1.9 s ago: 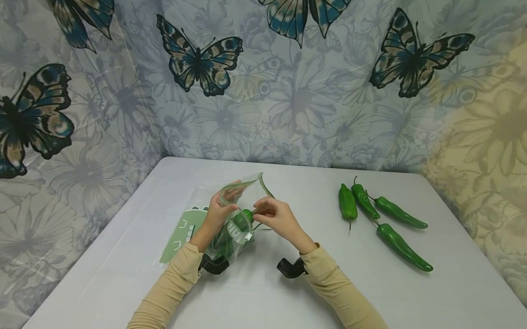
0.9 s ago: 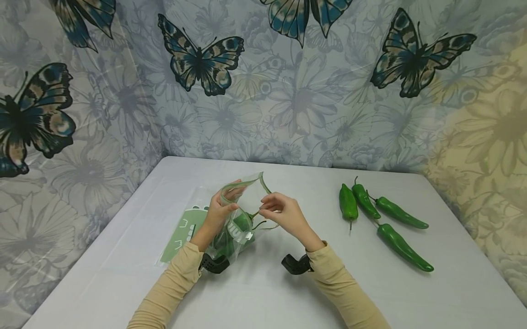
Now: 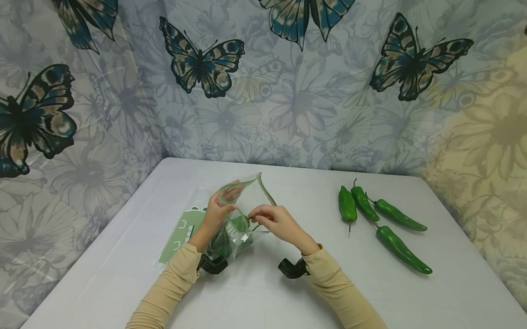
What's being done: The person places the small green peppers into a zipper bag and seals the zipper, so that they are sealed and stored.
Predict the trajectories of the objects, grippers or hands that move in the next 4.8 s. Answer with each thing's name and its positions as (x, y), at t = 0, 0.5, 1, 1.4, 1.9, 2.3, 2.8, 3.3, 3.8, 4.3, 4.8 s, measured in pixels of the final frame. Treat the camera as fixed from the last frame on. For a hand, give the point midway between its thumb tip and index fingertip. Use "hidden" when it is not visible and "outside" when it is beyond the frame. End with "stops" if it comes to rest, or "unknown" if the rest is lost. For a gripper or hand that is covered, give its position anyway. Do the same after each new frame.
right hand: (259, 219) (256, 219) (260, 217) (275, 212) (311, 208) (340, 204) (371, 196) (382, 196) (382, 206) (383, 214) (386, 218)

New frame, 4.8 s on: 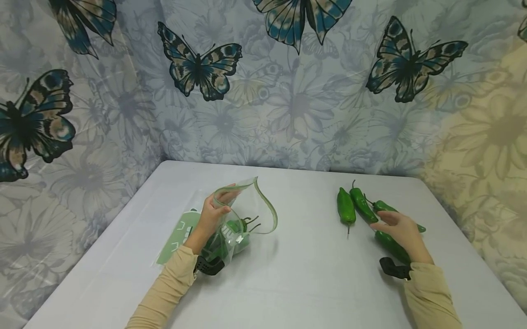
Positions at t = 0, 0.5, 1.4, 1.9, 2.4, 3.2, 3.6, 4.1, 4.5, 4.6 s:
green pepper: (394, 249) (394, 249) (390, 250) (389, 248) (389, 250) (379, 242) (369, 234) (361, 227) stops
right hand: (384, 219) (389, 228) (389, 233) (390, 234) (391, 234) (386, 221) (389, 218) (384, 219) stops

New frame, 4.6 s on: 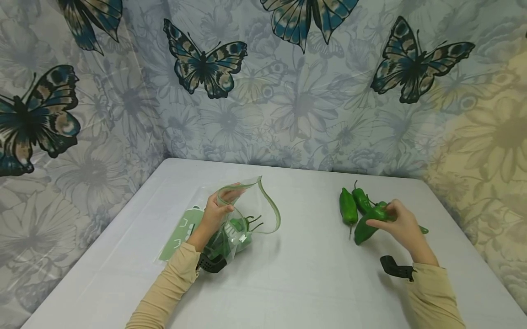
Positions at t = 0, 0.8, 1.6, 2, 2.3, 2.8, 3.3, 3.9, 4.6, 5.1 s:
green pepper: (367, 224) (365, 223) (348, 213) (346, 212) (339, 210) (332, 210) (325, 209) (317, 210) (307, 210) (298, 210)
right hand: (385, 219) (379, 215) (366, 208) (362, 207) (354, 204) (345, 202) (336, 201) (330, 202) (322, 201) (312, 199)

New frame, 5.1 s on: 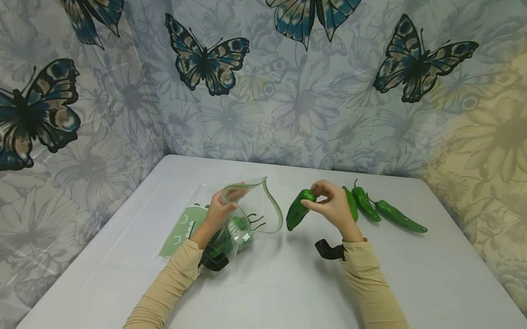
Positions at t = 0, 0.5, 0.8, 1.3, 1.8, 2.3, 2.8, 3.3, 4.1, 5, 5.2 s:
green pepper: (299, 208) (293, 207) (293, 208) (293, 201) (293, 195) (278, 192) (262, 195) (256, 199) (247, 209) (238, 218) (237, 218)
right hand: (314, 198) (308, 198) (309, 200) (310, 195) (310, 189) (297, 187) (282, 193) (277, 198) (266, 203) (259, 207) (259, 207)

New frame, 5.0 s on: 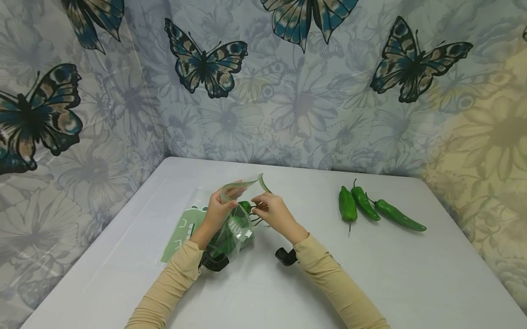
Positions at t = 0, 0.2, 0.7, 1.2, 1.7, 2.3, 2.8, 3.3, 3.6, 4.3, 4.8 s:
right hand: (258, 207) (258, 207) (262, 208) (298, 195) (339, 184) (358, 188) (354, 197) (358, 209) (356, 211) (347, 214) (352, 204)

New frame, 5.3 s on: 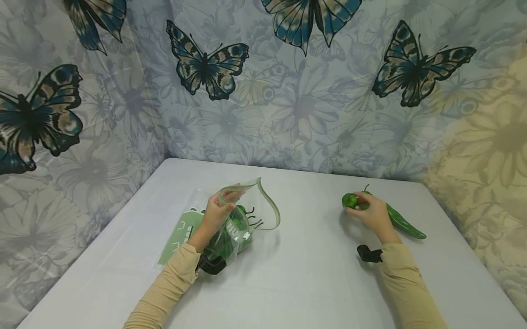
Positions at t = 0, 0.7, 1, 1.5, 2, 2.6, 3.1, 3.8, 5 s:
green pepper: (352, 201) (356, 201) (352, 203) (348, 204) (343, 206) (332, 207) (324, 205) (316, 208) (303, 208)
right hand: (358, 202) (366, 201) (366, 199) (365, 198) (359, 199) (348, 199) (341, 201) (334, 203) (323, 205)

